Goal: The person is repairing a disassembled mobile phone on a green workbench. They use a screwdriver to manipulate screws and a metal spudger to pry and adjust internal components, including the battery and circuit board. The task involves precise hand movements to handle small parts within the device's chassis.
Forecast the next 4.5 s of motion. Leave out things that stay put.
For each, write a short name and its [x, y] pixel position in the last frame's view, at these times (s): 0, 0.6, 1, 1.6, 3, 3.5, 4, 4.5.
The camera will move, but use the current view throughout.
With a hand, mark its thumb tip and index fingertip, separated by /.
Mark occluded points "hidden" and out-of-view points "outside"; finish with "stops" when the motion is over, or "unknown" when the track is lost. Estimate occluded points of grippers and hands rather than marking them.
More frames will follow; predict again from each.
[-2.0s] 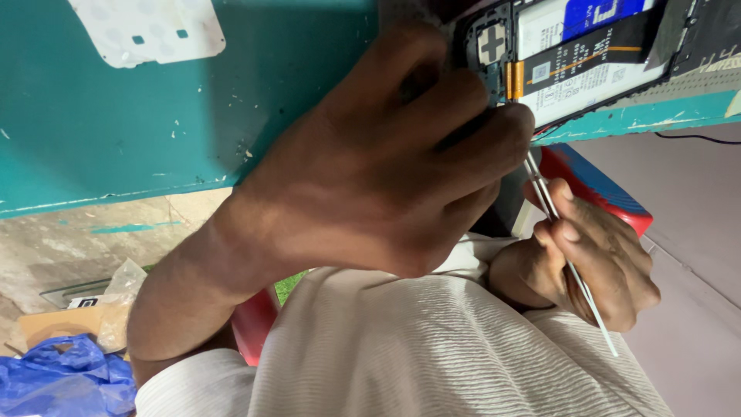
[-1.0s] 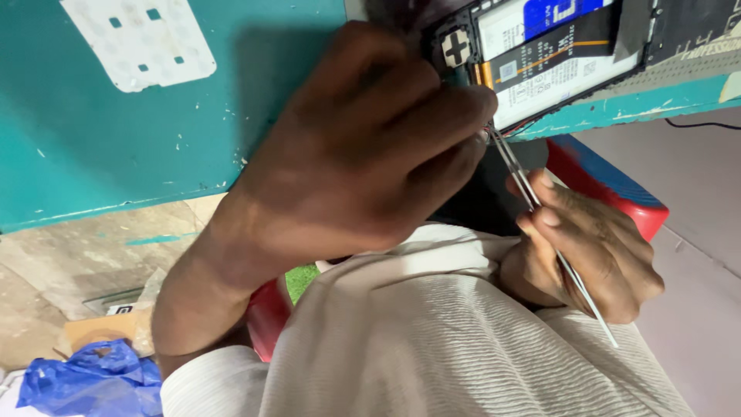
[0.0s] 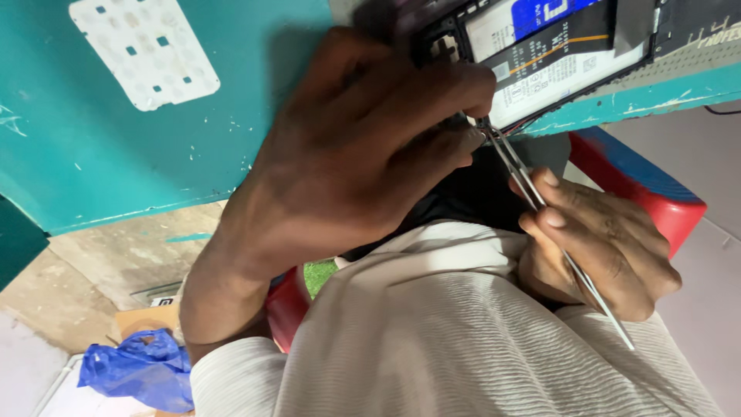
metal tweezers: [557, 235] [546, 231] [534, 238] [537, 236] hidden hidden hidden hidden
small blue circuit board: hidden hidden hidden [463, 100] [463, 100] [474, 131] [471, 120] hidden
left hand: [450, 151]/[449, 138] [463, 138]/[470, 117] [470, 122]/[487, 120] [493, 150]/[493, 128] [484, 172]/[483, 160] [466, 186]/[471, 165] [425, 183]/[425, 158] [400, 177]/[389, 153]
right hand: [524, 214]/[552, 206] [520, 210]/[544, 200] [520, 228]/[532, 207] [520, 222]/[531, 206] unknown

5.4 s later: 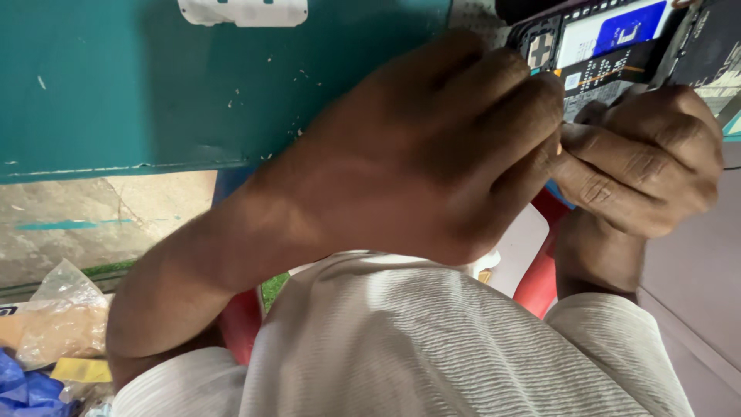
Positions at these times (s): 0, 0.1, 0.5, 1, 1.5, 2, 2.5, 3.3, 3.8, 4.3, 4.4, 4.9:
small blue circuit board: hidden hidden hidden hidden hidden hidden [493, 119] [500, 106] [497, 99] [498, 104] [497, 101] [494, 96]
left hand: [478, 147]/[493, 127] [473, 151]/[489, 129] [470, 167]/[482, 139] [453, 183]/[462, 159] [462, 161]/[473, 144] [481, 166]/[506, 154] [511, 161]/[550, 138] [510, 165]/[528, 153] [478, 162]/[517, 141] [499, 158]/[518, 144] [499, 160]/[514, 139] [492, 151]/[502, 119]
right hand: [539, 164]/[543, 151] [537, 165]/[546, 149] [538, 140]/[555, 137] [536, 139]/[550, 129] [509, 157]/[539, 132] [518, 152]/[542, 149] [523, 158]/[550, 145] [555, 162]/[575, 155] [561, 164]/[580, 152] [547, 162]/[574, 150] [537, 163]/[571, 148] [506, 154]/[515, 130]

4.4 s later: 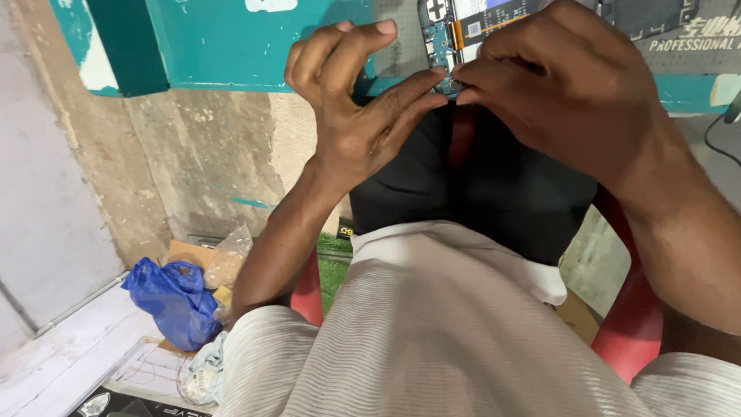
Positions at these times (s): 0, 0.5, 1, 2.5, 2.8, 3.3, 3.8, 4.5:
small blue circuit board: [442, 54] [432, 47] [441, 26] [477, 43] [456, 46] [451, 71] [483, 105] [464, 74]
left hand: [442, 104]/[438, 76] [430, 93]/[417, 54] [388, 88]/[395, 53] [368, 89]/[376, 55] [362, 74]/[379, 69] [384, 96]/[391, 80] [393, 98]/[401, 82] [390, 99]/[395, 85]
right hand: [459, 99]/[465, 72] [445, 98]/[436, 68] [469, 103]/[460, 75] [576, 91]/[569, 87] [516, 110]/[509, 96] [493, 133]/[471, 109] [569, 172]/[542, 169] [484, 142]/[474, 120]

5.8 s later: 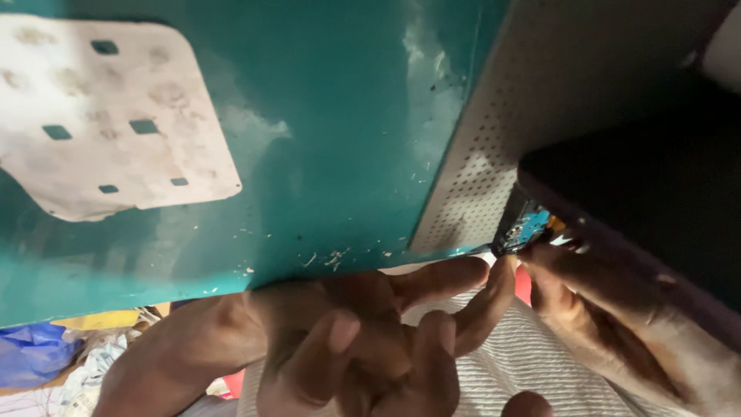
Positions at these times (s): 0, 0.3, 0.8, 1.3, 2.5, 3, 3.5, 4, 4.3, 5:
small blue circuit board: [528, 228] [530, 231] [525, 236] [527, 236] [517, 207] [518, 210] [527, 231] [524, 243] [504, 240] [507, 238]
left hand: [433, 296]/[464, 311] [441, 301]/[472, 318] [442, 315]/[469, 335] [404, 312]/[428, 332] [395, 275]/[424, 261] [405, 280]/[441, 289] [428, 287]/[433, 307] [411, 299]/[446, 284] [404, 294]/[444, 329] [381, 295]/[415, 330]
right hand: [560, 347]/[551, 263] [545, 336]/[558, 261] [524, 329]/[551, 281] [522, 301]/[555, 281] [536, 223]/[565, 216] [540, 214]/[564, 218] [534, 248]/[579, 253] [533, 301]/[547, 260] [428, 249]/[470, 243] [367, 325]/[389, 276]

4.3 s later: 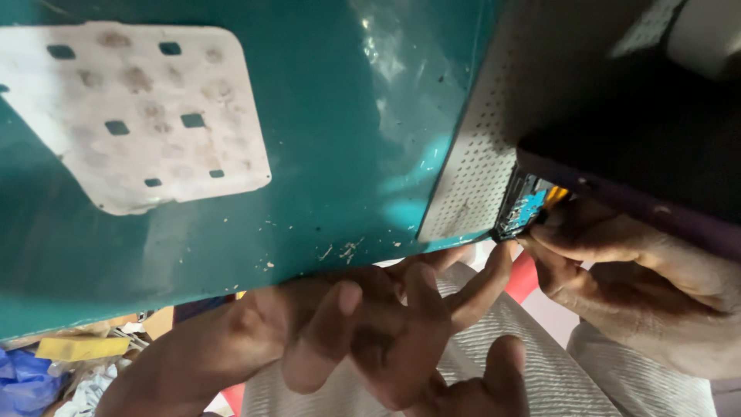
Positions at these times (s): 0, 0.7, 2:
left hand: [433, 276]/[478, 300] [410, 279]/[451, 305] [395, 274]/[435, 282]
right hand: [455, 226]/[493, 219] [403, 305]/[411, 266] unknown

